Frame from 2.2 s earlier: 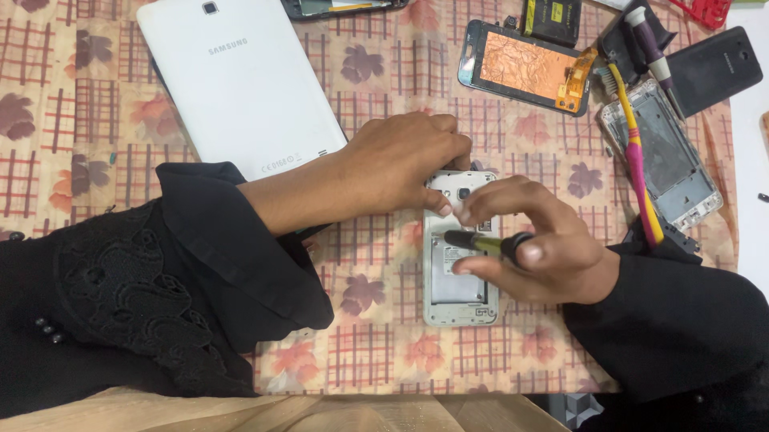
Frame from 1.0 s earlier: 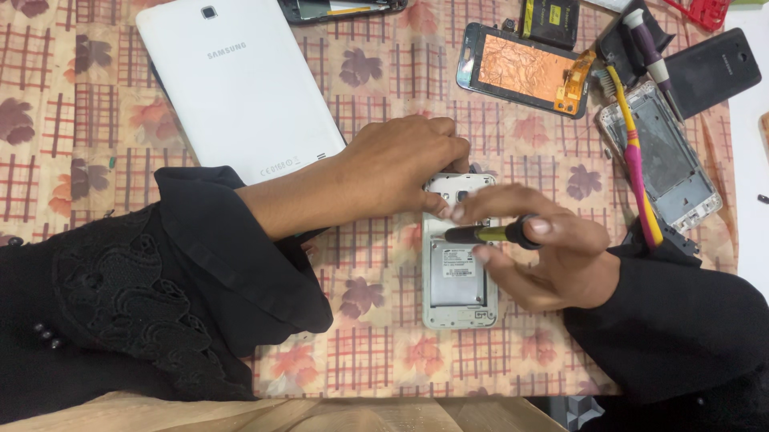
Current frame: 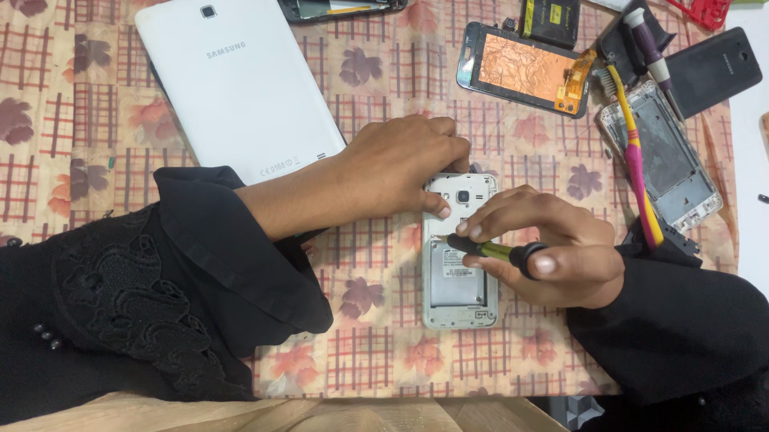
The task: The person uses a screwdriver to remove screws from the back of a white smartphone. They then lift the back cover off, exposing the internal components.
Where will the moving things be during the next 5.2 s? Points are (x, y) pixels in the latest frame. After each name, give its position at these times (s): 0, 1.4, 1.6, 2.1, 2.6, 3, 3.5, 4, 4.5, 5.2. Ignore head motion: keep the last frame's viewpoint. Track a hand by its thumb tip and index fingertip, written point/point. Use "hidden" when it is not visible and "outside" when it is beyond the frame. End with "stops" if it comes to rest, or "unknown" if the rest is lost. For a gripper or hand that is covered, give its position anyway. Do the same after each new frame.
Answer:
black and green screwdriver: (487, 250) (544, 187) (540, 188) (575, 182) (582, 170) (605, 163) (583, 163) (573, 174) (550, 196) (536, 183)
phone body with blue circuit board: (458, 271) (458, 271) (458, 271) (458, 271) (458, 271) (458, 271) (453, 261) (455, 261) (470, 267) (470, 252)
left hand: (441, 217)/(448, 173) (409, 234)/(499, 169) (400, 228)/(495, 167) (414, 213)/(507, 179) (437, 238)/(467, 213) (427, 228)/(492, 175) (436, 257)/(450, 155) (438, 260)/(441, 166) (475, 254)/(503, 134) (455, 254)/(445, 192)
right hand: (472, 269)/(512, 255) (520, 214)/(528, 199) (524, 213)/(526, 202) (562, 216)/(557, 206) (570, 195)/(562, 186) (565, 186)/(581, 175) (553, 189)/(559, 179) (538, 208)/(549, 191) (490, 256)/(536, 210) (488, 241)/(526, 208)

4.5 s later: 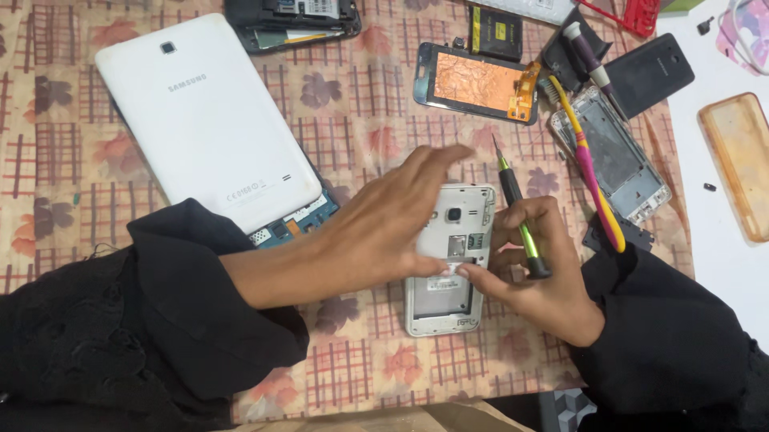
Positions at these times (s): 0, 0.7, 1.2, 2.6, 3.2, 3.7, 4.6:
black and green screwdriver: (517, 208) (503, 195) (509, 183) (594, 139) (631, 127) (601, 154) (533, 201)
white phone back frame: (449, 259) (445, 250) (445, 238) (513, 202) (550, 175) (522, 197) (475, 267)
phone body with blue circuit board: (445, 283) (443, 266) (441, 256) (435, 239) (422, 203) (419, 167) (405, 124)
left hand: (446, 273)/(463, 152) (428, 274)/(413, 210) (430, 257)/(407, 153) (424, 244)/(408, 179) (423, 278)/(424, 215) (414, 240)/(412, 179) (444, 258)/(438, 255)
right hand: (464, 271)/(505, 223) (460, 256)/(495, 221) (464, 239)/(490, 205) (556, 193)/(594, 162) (593, 169)/(634, 145) (561, 190)/(599, 165) (504, 247)/(533, 200)

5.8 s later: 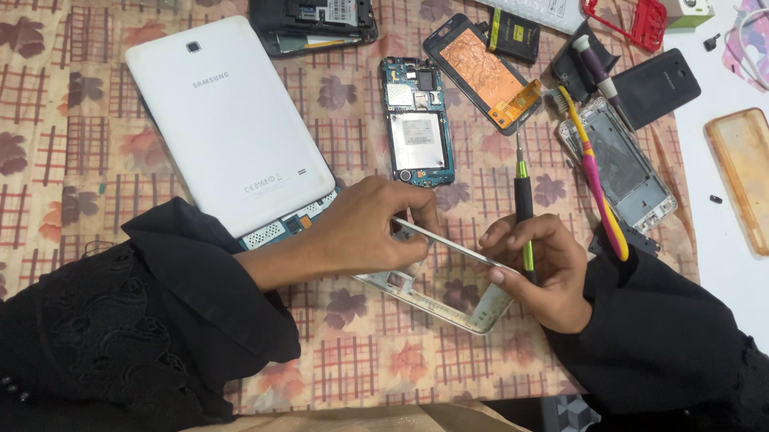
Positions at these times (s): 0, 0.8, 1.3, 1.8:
black and green screwdriver: (525, 210) (524, 232) (529, 239) (531, 233)
white phone back frame: (442, 274) (435, 280) (433, 288) (433, 288)
left hand: (421, 243)/(425, 236) (422, 254)/(421, 244) stops
right hand: (495, 271)/(513, 241) (489, 287)/(503, 276) (494, 291)/(510, 282) (496, 290)/(514, 278)

